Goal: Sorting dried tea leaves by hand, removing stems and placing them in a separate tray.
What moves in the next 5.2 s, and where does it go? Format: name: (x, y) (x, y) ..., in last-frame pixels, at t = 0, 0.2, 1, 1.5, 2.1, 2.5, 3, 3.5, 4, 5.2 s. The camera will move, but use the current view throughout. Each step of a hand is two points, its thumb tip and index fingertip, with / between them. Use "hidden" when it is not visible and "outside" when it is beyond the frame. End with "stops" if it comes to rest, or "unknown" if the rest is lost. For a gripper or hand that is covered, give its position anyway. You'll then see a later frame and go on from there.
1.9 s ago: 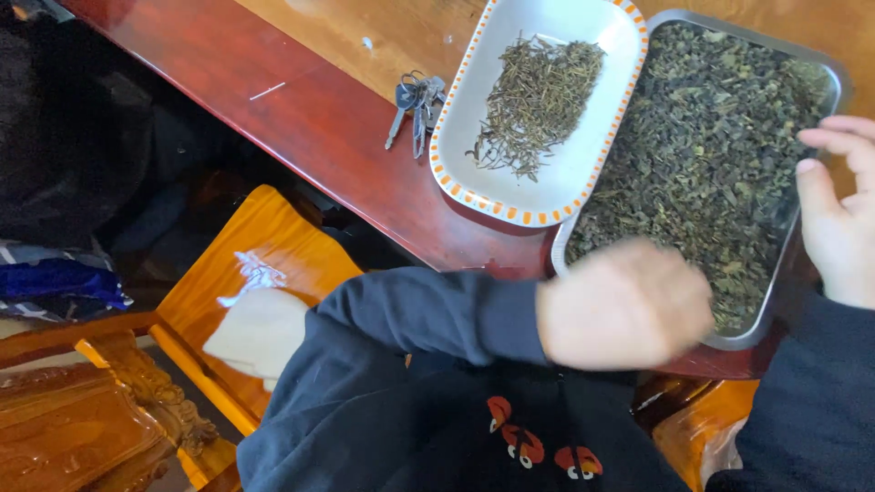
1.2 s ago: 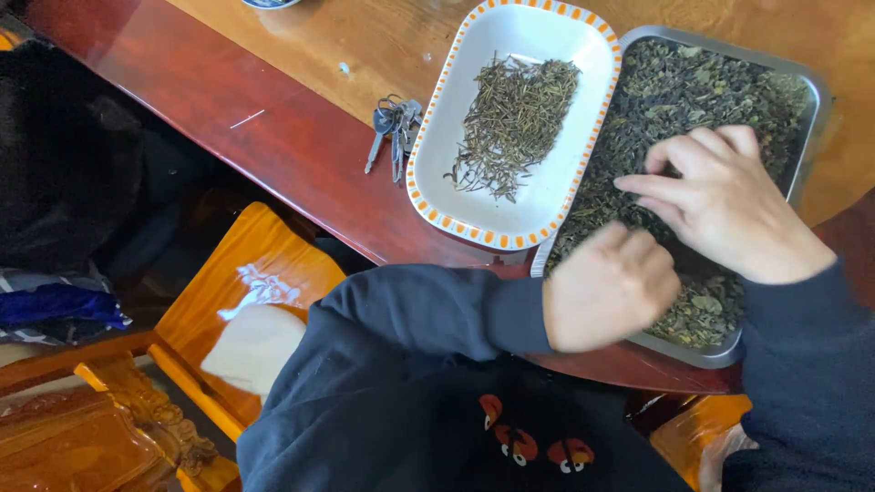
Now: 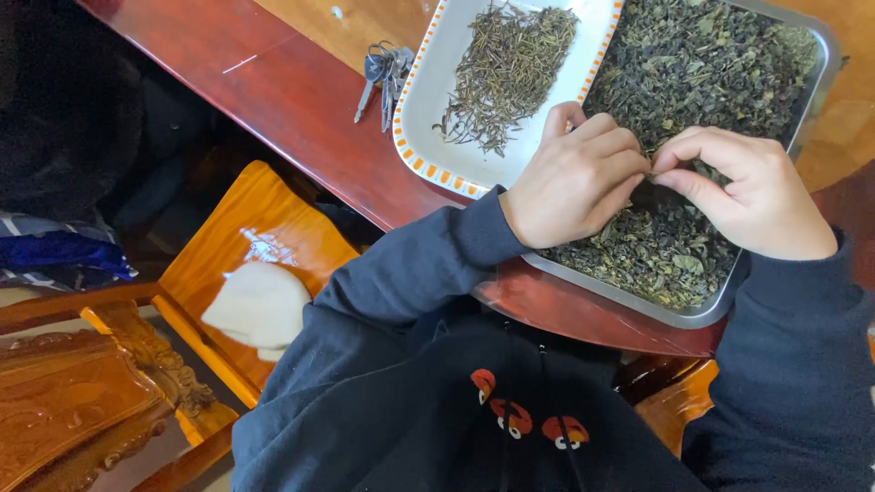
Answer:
dried tea leaf with stem: hidden hidden hidden hidden hidden hidden (704, 124) (655, 157) (634, 169) hidden
left hand: (640, 172)/(641, 172) (634, 159)/(642, 159) (645, 182)/(644, 184) (633, 153)/(631, 167) (612, 160)/(587, 159) (625, 170)/(594, 169) (622, 170)/(591, 169) (625, 158)/(623, 146) (623, 162)/(617, 164) (565, 132)/(570, 130)
right hand: (661, 175)/(661, 172) (666, 165)/(662, 167) (658, 193)/(654, 184) (720, 187)/(727, 179) (762, 101)/(759, 84) (710, 103)/(721, 103) (707, 123)/(706, 116) (664, 158)/(674, 114) (636, 188)/(635, 154) (711, 158)/(708, 139)

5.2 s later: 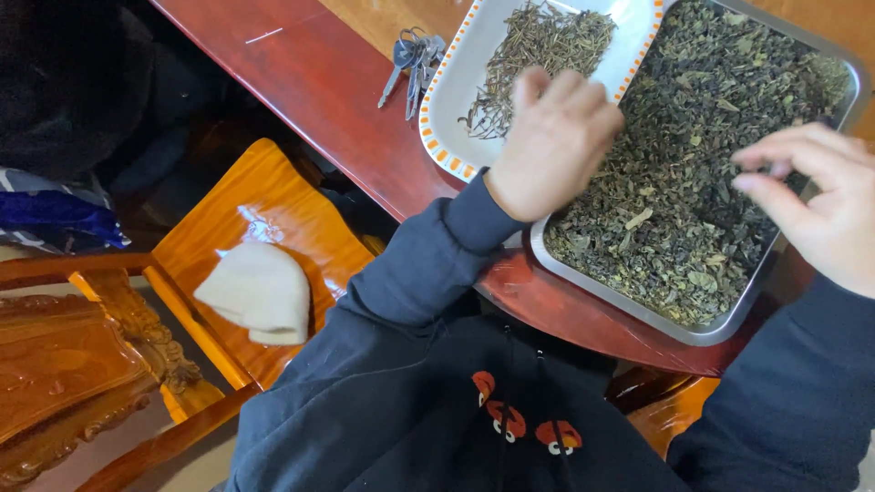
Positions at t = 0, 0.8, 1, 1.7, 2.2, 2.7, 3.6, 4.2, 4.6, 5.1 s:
thin tea stem: hidden hidden hidden hidden (684, 163) (669, 184) (660, 190) hidden hidden hidden
left hand: (596, 136)/(602, 134) (653, 182)/(622, 177) (657, 190)/(652, 181) (568, 101)/(585, 106) (634, 136)/(626, 140) (664, 185)/(644, 181) (660, 183)/(640, 187) (576, 110)/(575, 113) (629, 140)/(607, 158) (641, 158)/(627, 134)
right hand: (738, 176)/(737, 157) (708, 209)/(705, 211) (693, 202)/(694, 204) (706, 170)/(713, 168) (697, 160)/(698, 158) (679, 173)/(679, 177) (664, 186)/(668, 184) (764, 148)/(761, 130) (755, 172)/(758, 169) (732, 211)/(742, 212)

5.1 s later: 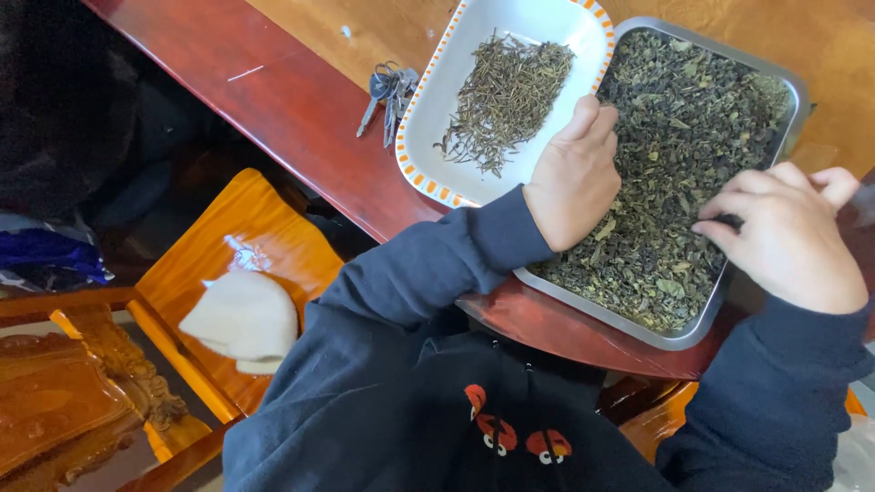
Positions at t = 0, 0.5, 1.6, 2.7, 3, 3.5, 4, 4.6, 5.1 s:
thin tea stem: hidden hidden hidden (637, 223) (658, 201) hidden hidden hidden hidden
left hand: (606, 177)/(593, 156) (632, 186)/(619, 199) (622, 189)/(611, 193) (595, 192)/(586, 200) (600, 173)/(602, 182) (598, 186)/(588, 190) (594, 144)/(590, 157) (595, 185)/(588, 195) (587, 151)/(580, 165)
right hand: (695, 223)/(704, 224) (669, 222)/(663, 226) (684, 208)/(653, 208) (646, 228)/(640, 223) (666, 199)/(665, 201) (673, 202)/(627, 212) (693, 179)/(670, 175) (726, 170)/(699, 158) (676, 189)/(654, 177)

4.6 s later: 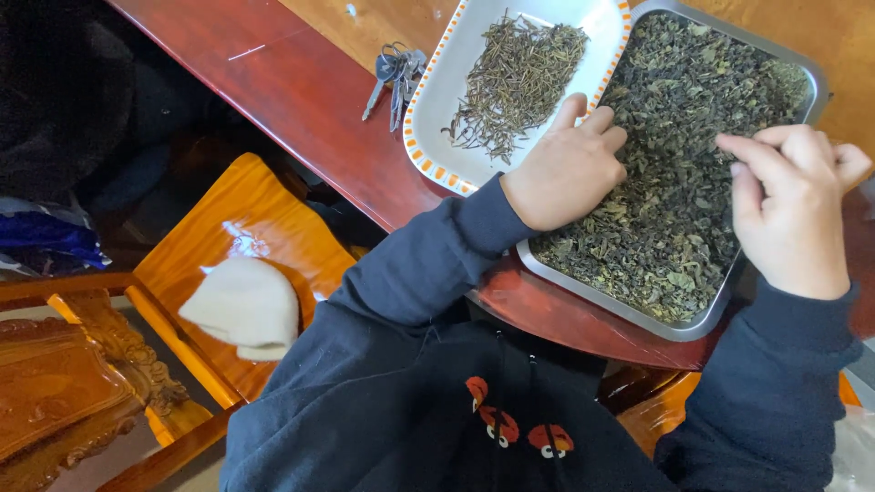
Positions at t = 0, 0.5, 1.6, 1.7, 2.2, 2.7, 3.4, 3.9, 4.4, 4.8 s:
left hand: (607, 174)/(600, 184) (601, 139)/(594, 154) (612, 129)/(620, 140) (609, 130)/(616, 141) (610, 135)/(618, 143) (600, 133)/(610, 149) (597, 135)/(615, 151) (599, 136)/(611, 151) (595, 137)/(608, 151) (623, 141)/(634, 148)
right hand: (743, 160)/(716, 148) (691, 179)/(668, 167) (655, 165)/(635, 160) (650, 166)/(637, 158) (637, 179)/(635, 176) (660, 177)/(660, 185) (680, 162)/(659, 172) (657, 176)/(661, 179) (708, 161)/(705, 168) (696, 164)/(695, 166)

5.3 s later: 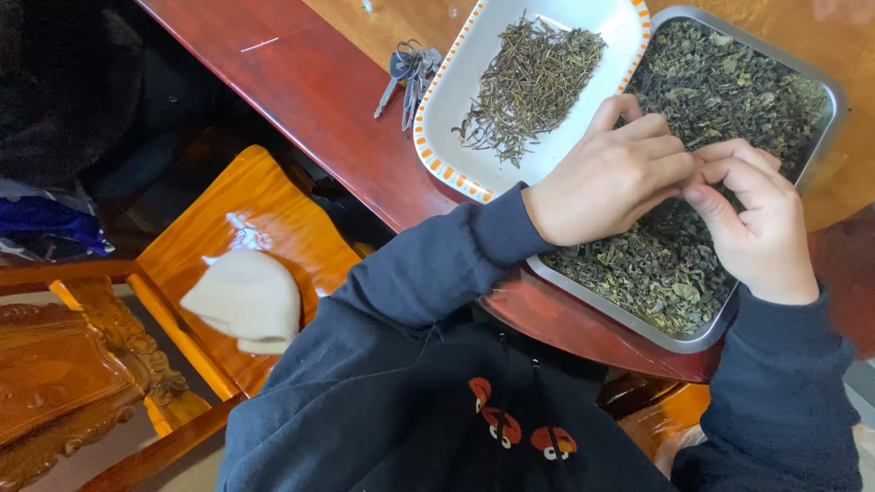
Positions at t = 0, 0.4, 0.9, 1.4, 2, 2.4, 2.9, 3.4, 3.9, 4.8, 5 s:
thin tea stem: hidden hidden hidden hidden hidden hidden (694, 185) (675, 205) hidden hidden hidden
left hand: (692, 184)/(679, 182) (549, 96)/(579, 102) (531, 108)/(556, 111) (588, 123)/(592, 137) (621, 173)/(608, 181) (617, 169)/(608, 181) (619, 165)/(614, 178) (673, 212)/(669, 207) (593, 124)/(579, 114) (641, 161)/(628, 155) (642, 164)/(625, 160)
right hand: (686, 183)/(693, 193) (659, 204)/(652, 202) (736, 154)/(729, 163) (727, 155)/(734, 158) (673, 216)/(672, 218) (689, 201)/(692, 208) (710, 184)/(705, 186) (677, 201)/(680, 201) (696, 215)/(692, 213) (712, 190)/(715, 185) (716, 186)/(701, 183)

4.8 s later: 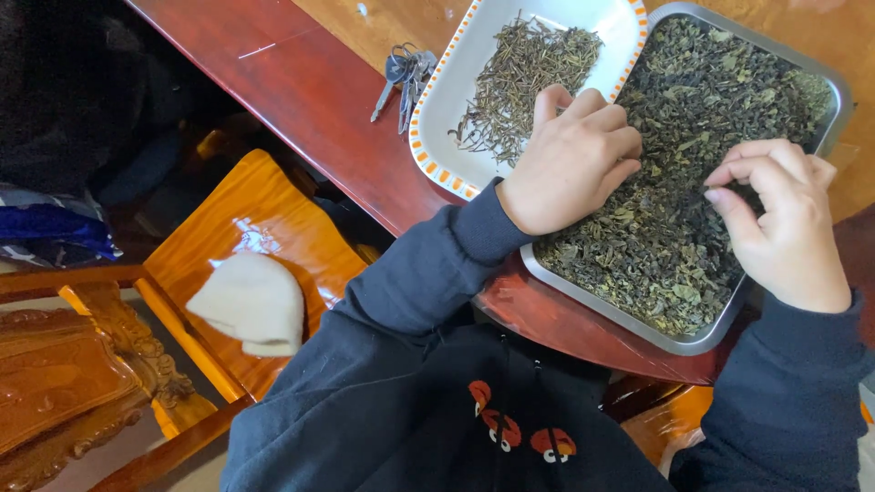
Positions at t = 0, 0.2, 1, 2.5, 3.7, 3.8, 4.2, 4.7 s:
left hand: (639, 161)/(625, 155) (640, 164)/(623, 160) (637, 164)/(616, 162) (642, 172)/(623, 172) (548, 104)/(532, 112) (568, 121)/(553, 116) (616, 154)/(595, 147) (649, 179)/(631, 175)
right hand: (713, 188)/(715, 183) (716, 185)/(701, 182) (670, 209)/(656, 214) (675, 212)/(682, 218) (724, 178)/(715, 164) (716, 183)/(710, 176) (666, 185)/(667, 184) (673, 185)/(675, 184)

